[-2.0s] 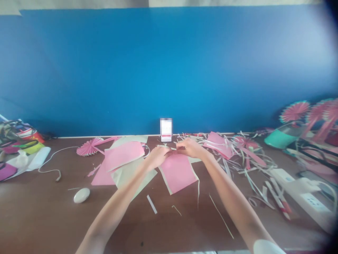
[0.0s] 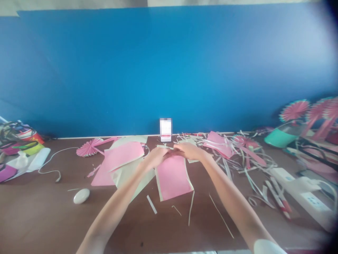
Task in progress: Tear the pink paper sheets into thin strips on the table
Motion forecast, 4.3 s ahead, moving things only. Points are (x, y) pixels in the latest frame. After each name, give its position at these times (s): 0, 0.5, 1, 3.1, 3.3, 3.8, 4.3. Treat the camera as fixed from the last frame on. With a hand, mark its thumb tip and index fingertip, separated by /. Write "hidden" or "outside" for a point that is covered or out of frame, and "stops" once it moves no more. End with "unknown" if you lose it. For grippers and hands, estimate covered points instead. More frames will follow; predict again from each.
pink paper sheet with pale backing: (173, 176) (172, 173) (176, 170) stops
left hand: (174, 154)/(173, 157) (171, 151)/(165, 157) (169, 150)/(170, 155) (172, 153)/(170, 155) (171, 151)/(170, 156) (168, 152)/(167, 156) (163, 155)/(165, 159)
right hand: (174, 153)/(177, 154) (177, 150)/(181, 151) (182, 146)/(183, 148) unknown

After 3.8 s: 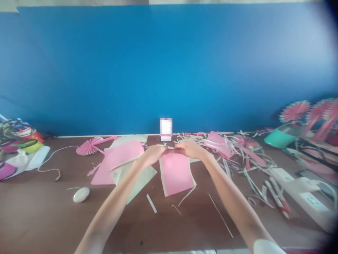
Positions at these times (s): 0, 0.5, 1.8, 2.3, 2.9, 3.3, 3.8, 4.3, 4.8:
pink paper sheet with pale backing: (176, 172) (176, 171) (175, 168) (175, 169) stops
left hand: (168, 151)/(167, 156) (163, 155)/(165, 158) (170, 151)/(171, 155) (166, 151)/(171, 146) (168, 146)/(172, 147) (166, 147)/(167, 151) (170, 148)/(170, 149) (170, 147)/(171, 151) (172, 147)/(174, 147)
right hand: (175, 151)/(176, 153) (178, 149)/(179, 152) (177, 148)/(171, 147) stops

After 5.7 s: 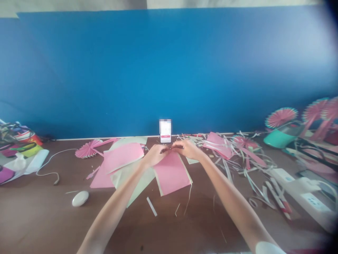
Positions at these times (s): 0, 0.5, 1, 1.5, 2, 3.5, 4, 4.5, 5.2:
pink paper sheet with pale backing: (171, 172) (171, 174) (171, 172) (172, 175) (170, 175) (173, 173) (174, 172) (176, 177) (179, 174)
left hand: (171, 151)/(172, 154) (170, 151)/(171, 155) (169, 151)/(171, 154) (170, 153)/(172, 155) (170, 154)/(172, 155) (172, 153)/(167, 158) (169, 156)/(169, 159) (170, 158)/(167, 162) (170, 157)/(160, 160)

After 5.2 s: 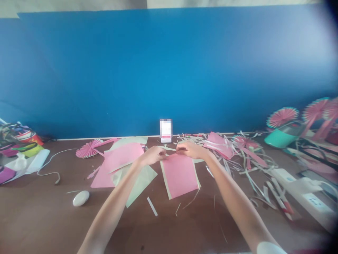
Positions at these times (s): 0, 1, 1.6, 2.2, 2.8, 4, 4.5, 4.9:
pink paper sheet with pale backing: (180, 174) (175, 171) (170, 174) (168, 173) (168, 174) stops
left hand: (171, 157)/(161, 160) (159, 155)/(161, 157) (173, 155)/(172, 152) (173, 155)/(167, 161) (172, 149)/(174, 152) stops
right hand: (178, 152)/(177, 154) (180, 151)/(179, 152) (173, 151)/(173, 152) (174, 151)/(171, 150) (173, 149)/(172, 151) stops

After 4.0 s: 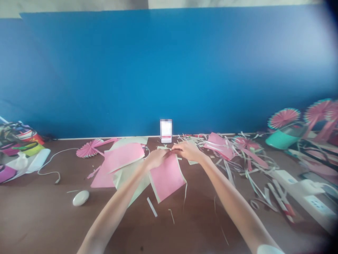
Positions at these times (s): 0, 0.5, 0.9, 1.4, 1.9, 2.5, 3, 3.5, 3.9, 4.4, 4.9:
pink paper sheet with pale backing: (167, 176) (169, 176) (169, 177) (169, 176) (170, 176) (168, 174) (170, 174) (173, 175) stops
left hand: (171, 153)/(173, 154) (171, 152)/(172, 155) (172, 152)/(174, 155) (169, 154)/(173, 154) (170, 153)/(171, 155) (172, 154)/(170, 155) (170, 154)/(171, 155) (171, 155)/(172, 157) (172, 155)/(172, 157) (167, 158)/(170, 160) (163, 160)/(165, 162)

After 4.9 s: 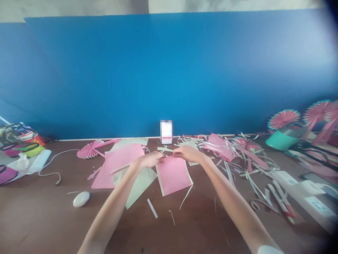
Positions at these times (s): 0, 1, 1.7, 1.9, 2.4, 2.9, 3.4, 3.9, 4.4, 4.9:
pink paper sheet with pale backing: (173, 174) (171, 176) (166, 173) (170, 174) (168, 171) (173, 172) (171, 171) (169, 170) (168, 171) (166, 172)
left hand: (163, 161)/(165, 163) (165, 162)/(169, 160) (164, 156)/(172, 153) (168, 157)/(171, 155) (162, 158)/(170, 153) (171, 153)/(171, 158) (169, 155)/(170, 157) (171, 153)/(172, 156) (171, 155)/(173, 157) (170, 158)/(170, 161)
right hand: (174, 155)/(175, 159) (175, 155)/(176, 158) (175, 153)/(172, 154) (175, 153)/(172, 154) (176, 153)/(170, 152) (178, 152)/(170, 153) (176, 153)/(169, 154) (174, 153)/(171, 154) (173, 155)/(172, 156) (172, 157)/(173, 157)

